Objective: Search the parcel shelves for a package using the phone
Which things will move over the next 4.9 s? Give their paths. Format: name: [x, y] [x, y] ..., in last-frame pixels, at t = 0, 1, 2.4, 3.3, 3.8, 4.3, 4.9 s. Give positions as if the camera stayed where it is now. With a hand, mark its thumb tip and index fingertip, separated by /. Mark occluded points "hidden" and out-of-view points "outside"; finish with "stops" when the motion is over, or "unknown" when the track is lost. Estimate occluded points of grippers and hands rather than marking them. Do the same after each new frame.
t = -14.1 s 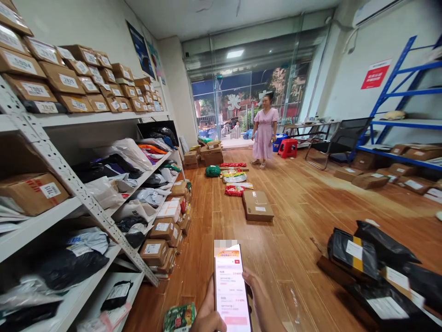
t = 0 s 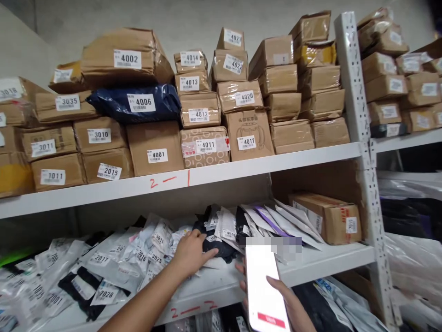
smartphone: [265, 287] [243, 250] [239, 247] [246, 246] [248, 250] [242, 242] [241, 243]
left hand: [214, 251]/[208, 241] [215, 224]/[215, 218] [213, 229]/[217, 227] [222, 219]/[224, 226] [224, 225]/[220, 218] [220, 229]/[223, 222] [218, 228]/[223, 224]
right hand: [265, 276]/[249, 268] [242, 239]/[238, 232] [233, 240]/[231, 232] [239, 241]/[239, 233] [245, 242]/[242, 234] [241, 237]/[237, 228] [238, 237]/[236, 230]

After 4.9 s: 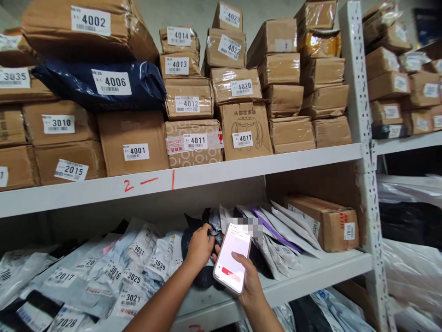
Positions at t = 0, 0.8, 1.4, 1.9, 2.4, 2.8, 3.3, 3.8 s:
smartphone: [233, 256] [242, 254] [247, 258] [243, 284] [230, 280] [218, 280] [293, 287] [325, 228]
black plastic parcel with white shipping label: hidden hidden [208, 226] [198, 252] [183, 294] [180, 310] [192, 285] [249, 281]
right hand: [230, 251]/[227, 239] [241, 246]/[237, 235] [247, 249]/[238, 241] [237, 281]/[231, 264] [221, 283]/[224, 264] [207, 284]/[210, 264] [298, 281]/[292, 269] [316, 237]/[305, 218]

